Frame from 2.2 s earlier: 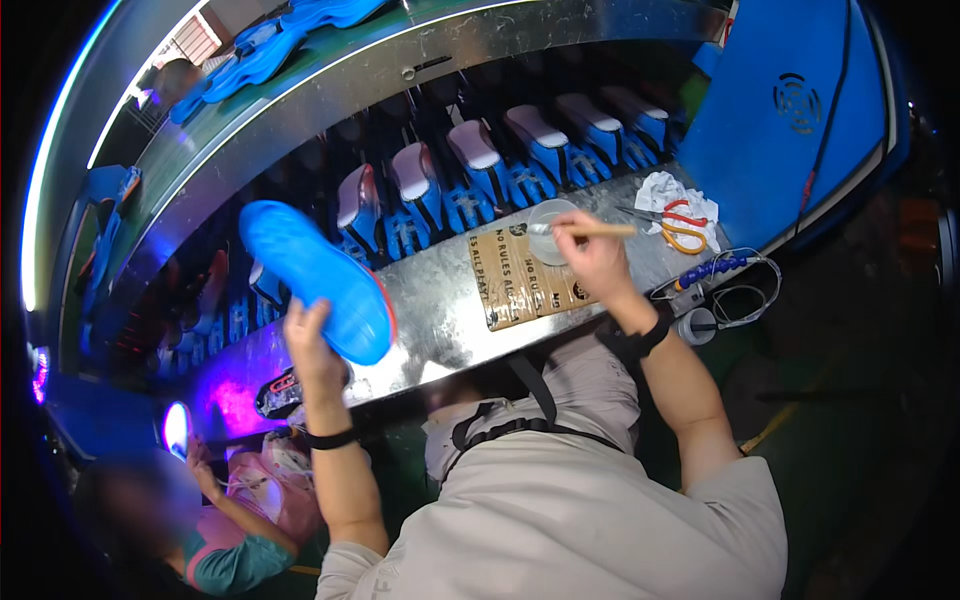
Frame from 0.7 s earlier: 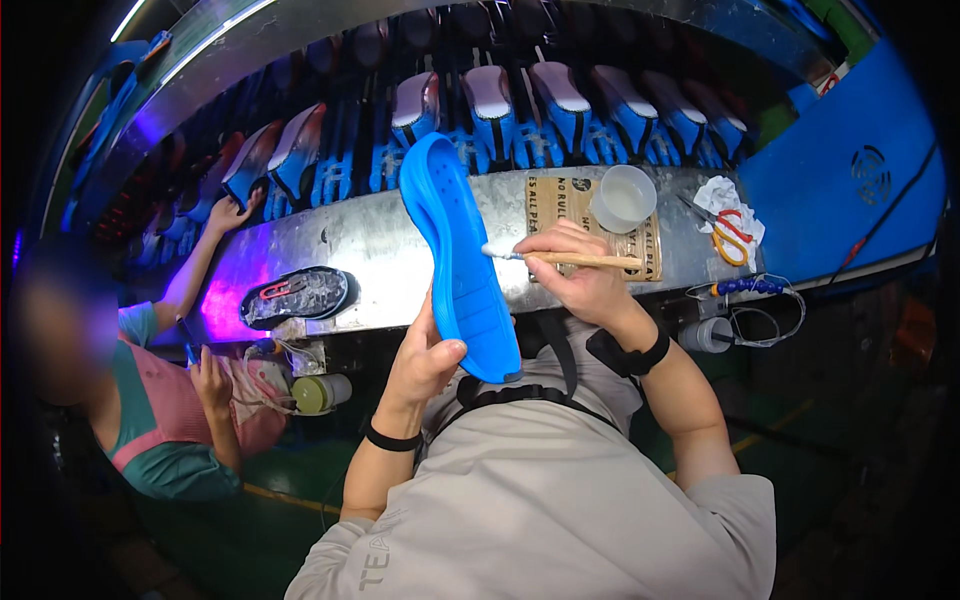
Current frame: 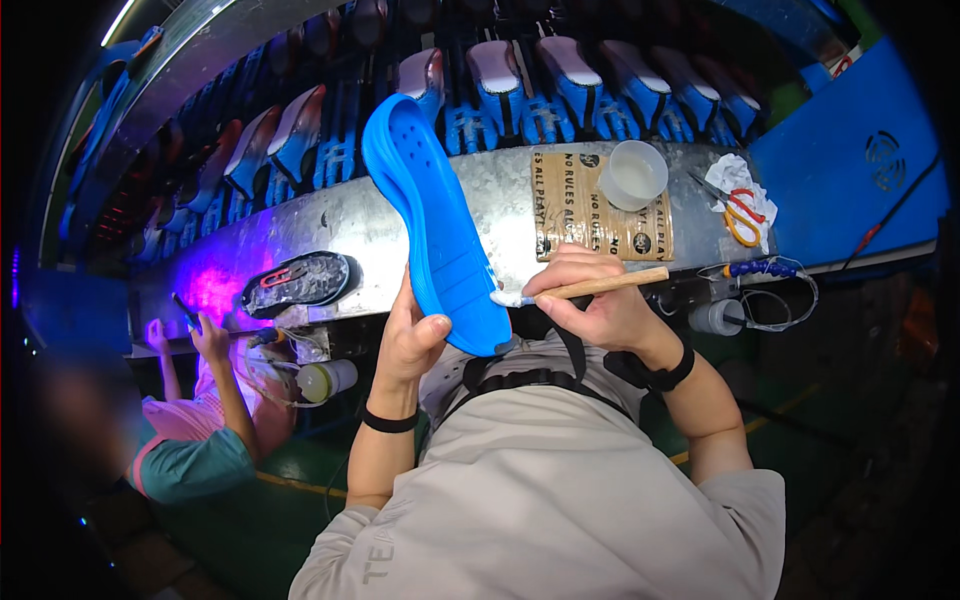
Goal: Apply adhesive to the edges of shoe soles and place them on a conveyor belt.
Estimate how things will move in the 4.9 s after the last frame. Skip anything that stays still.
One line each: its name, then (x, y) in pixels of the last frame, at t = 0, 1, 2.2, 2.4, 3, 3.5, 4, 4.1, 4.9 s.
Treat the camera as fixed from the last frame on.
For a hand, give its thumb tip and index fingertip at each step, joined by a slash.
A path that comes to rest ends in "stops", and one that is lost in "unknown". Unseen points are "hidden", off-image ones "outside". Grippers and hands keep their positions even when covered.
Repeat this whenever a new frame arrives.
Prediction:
wooden-handled glue brush: (582, 286) (582, 235) (580, 245) (583, 246) (575, 268) (563, 262) (565, 252) (580, 242) (667, 158)
blue shoe sole with orange trim: (437, 228) (399, 228) outside stops
blue shoe sole with orange trim: hidden hidden (116, 51) (116, 51) (137, 36) (153, 30) (183, 14) (178, 19) (407, 240)
left hand: (449, 320)/(450, 241) (294, 306)/(407, 240) outside outside (127, 78)/(134, 59) (146, 61)/(148, 50) (167, 44)/(164, 64) (178, 55)/(186, 61) (381, 293)/(435, 258)
right hand: (540, 303)/(534, 297) (569, 229)/(561, 208) (568, 241)/(559, 221) (570, 241)/(562, 220) (565, 266)/(558, 242) (548, 258)/(543, 233) (548, 245)/(543, 225) (560, 235)/(556, 218) (644, 159)/(643, 160)

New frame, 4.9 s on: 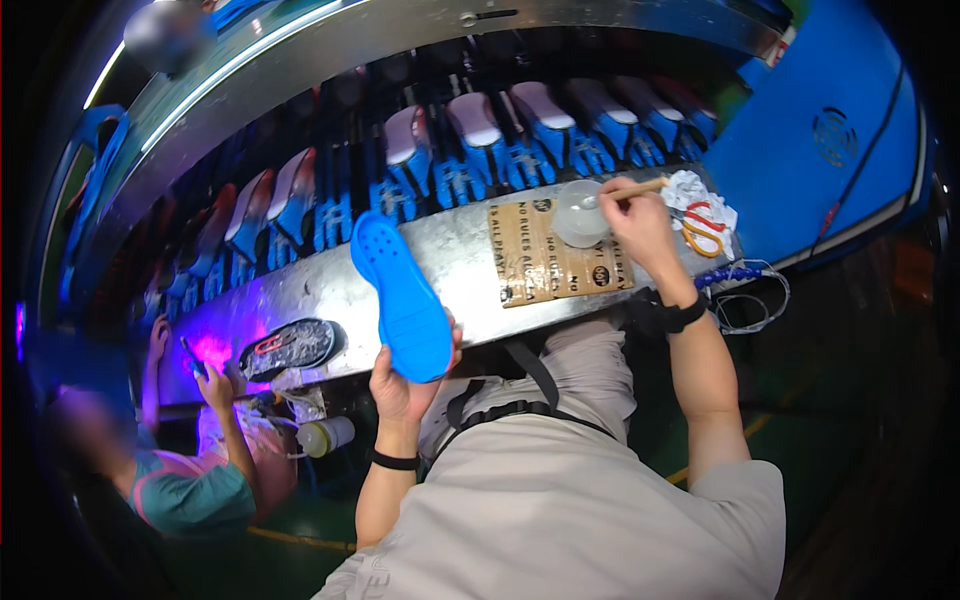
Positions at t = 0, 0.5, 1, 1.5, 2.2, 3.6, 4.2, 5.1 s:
wooden-handled glue brush: (624, 193) (547, 257) (516, 275) (520, 308) (554, 306) (526, 289) (526, 288) (526, 296)
blue shoe sole with orange trim: (402, 297) (411, 294) (416, 299) (394, 293) (370, 280) (302, 289) (184, 169) (158, 81)
left hand: (383, 344)/(427, 309) (431, 374)/(439, 309) (435, 381)/(443, 312) (411, 372)/(428, 309) (404, 371)/(407, 294) (263, 363)/(327, 304) (117, 264)/(203, 170) (127, 117)/(139, 125)
right hand: (603, 199)/(604, 199) (518, 263)/(511, 252) (485, 282)/(477, 272) (489, 323)/(482, 316) (517, 324)/(505, 316) (516, 288)/(507, 269) stops

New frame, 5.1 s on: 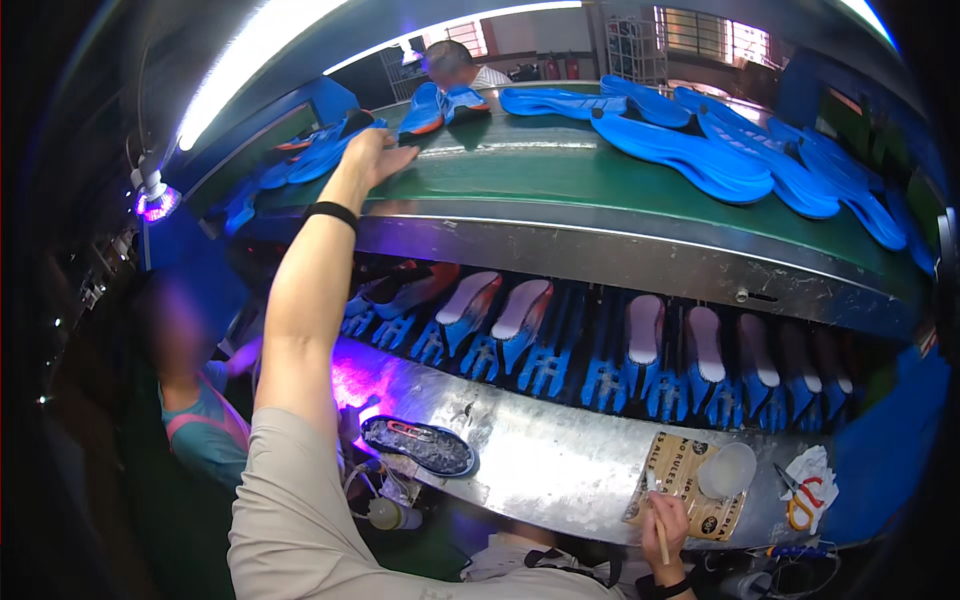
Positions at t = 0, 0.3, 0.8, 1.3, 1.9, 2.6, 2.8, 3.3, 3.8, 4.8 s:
wooden-handled glue brush: (658, 519) (657, 525) (653, 528) (653, 517) (709, 520) (773, 470) (769, 474) (712, 497) (705, 503) (687, 545)
blue shoe sole with orange trim: (322, 156) (322, 156) (344, 146) (388, 273) (584, 529) (609, 512) (609, 514) (612, 521) (606, 519) (589, 498)
left hand: (382, 126)/(388, 141) (330, 175)/(303, 161) (310, 168)/(296, 172) (316, 258)/(303, 263) (560, 526)/(597, 512) (590, 536)/(604, 481) (592, 539)/(608, 484) (595, 548)/(615, 494) (586, 543)/(609, 493) (574, 526)/(591, 471)
right hand: (652, 514)/(653, 497) (651, 518)/(653, 501) (646, 523)/(648, 504) (645, 511)/(646, 497) (695, 512)/(700, 500) (756, 470)/(757, 466) (755, 475)/(756, 470) (689, 494)/(689, 483) (676, 503)/(676, 495) (653, 547)/(652, 539)

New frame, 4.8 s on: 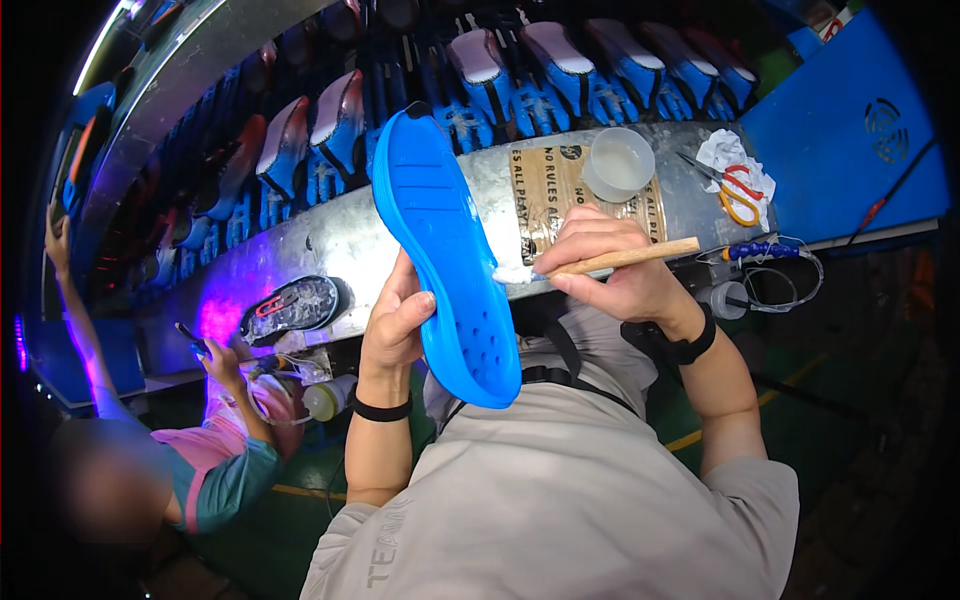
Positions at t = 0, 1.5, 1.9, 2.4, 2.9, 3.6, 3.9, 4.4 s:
wooden-handled glue brush: (600, 262) (648, 240) (642, 247) (679, 189) (670, 152) (611, 185) (588, 201) (598, 184)
blue shoe sole with orange trim: (447, 258) outside stops
blue shoe sole with orange trim: hidden (93, 111) (159, 28) (139, 55) (400, 253) (473, 284) (476, 289) (470, 298)
left hand: (433, 298)/(436, 227) (166, 21)/(161, 14) (171, 33)/(141, 37) (119, 103)/(106, 81) (373, 257)/(403, 215) (449, 305)/(463, 249) (453, 316)/(470, 253) (439, 319)/(471, 262)
right hand: (555, 283)/(545, 271) (620, 250)/(613, 237) (616, 256)/(610, 243) (647, 187)/(645, 178) (652, 161)/(652, 161) (572, 198)/(563, 183) (547, 215)/(536, 198) (551, 201)/(543, 185)

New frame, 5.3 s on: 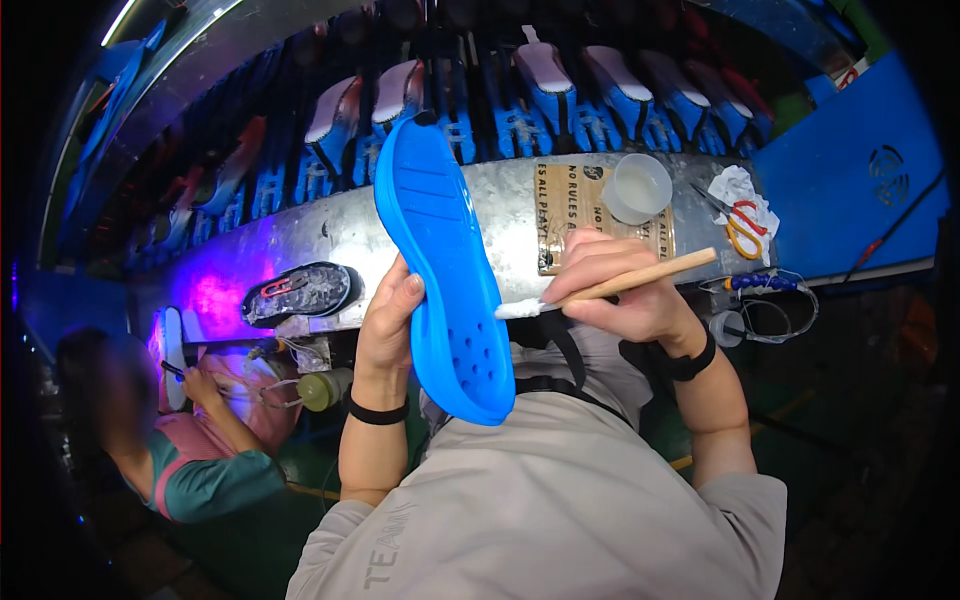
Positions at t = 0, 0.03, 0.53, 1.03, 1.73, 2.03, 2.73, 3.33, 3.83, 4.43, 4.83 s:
wooden-handled glue brush: (607, 285) (609, 282) (619, 259) (586, 267) (555, 292) (551, 286) (559, 264) (668, 182) (638, 214) (574, 240) (575, 282)
blue shoe sole with orange trim: (447, 270) (441, 269) (130, 86) outside outside stops
blue shoe sole with orange trim: (126, 34) (126, 34) (126, 34) (126, 34) (174, 20) (162, 17) (190, 67) (432, 263) (446, 246) (457, 250) (439, 238)
left hand: (415, 281)/(440, 241) (408, 275)/(438, 242) (180, 82)/(261, 31) outside (180, 30)/(186, 21) (197, 23)/(198, 15) (236, 86)/(225, 72) (375, 288)/(447, 258) (448, 339)/(460, 258) (456, 348)/(466, 263) (437, 337)/(446, 252)
right hand: (570, 304)/(560, 293) (576, 298)/(566, 288) (591, 264)/(583, 255) (559, 275)/(552, 266) (528, 287)/(527, 283) (526, 290)/(523, 283) (538, 267)/(534, 258) (651, 188)/(652, 186) (606, 216)/(603, 204) (536, 245)/(532, 236) (538, 290)/(531, 282)

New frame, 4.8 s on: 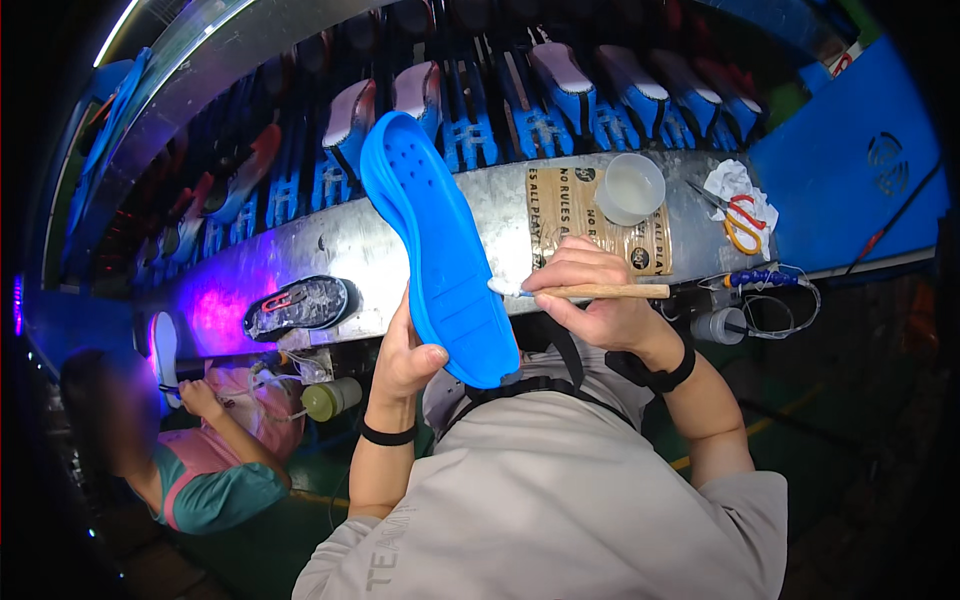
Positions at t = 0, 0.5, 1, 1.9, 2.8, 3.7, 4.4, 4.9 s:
wooden-handled glue brush: (581, 289) (599, 288) (582, 309) (587, 300) (569, 270) (568, 272) (569, 274) (569, 284)
blue shoe sole with orange trim: (439, 250) (428, 244) (429, 245) (422, 252) (395, 240) (376, 214) outside outside
left hand: (442, 352)/(447, 262) (447, 354)/(442, 256) (442, 357)/(443, 254) (387, 337)/(437, 249) (310, 298)/(413, 253) (246, 322)/(395, 222) outside (159, 66)/(143, 67)
right hand: (543, 299)/(536, 291) (553, 313)/(545, 302) (540, 315)/(533, 303) (545, 312)/(533, 297) (552, 264)/(547, 247) (552, 265)/(545, 250) (551, 270)/(544, 255) (553, 277)/(545, 263)

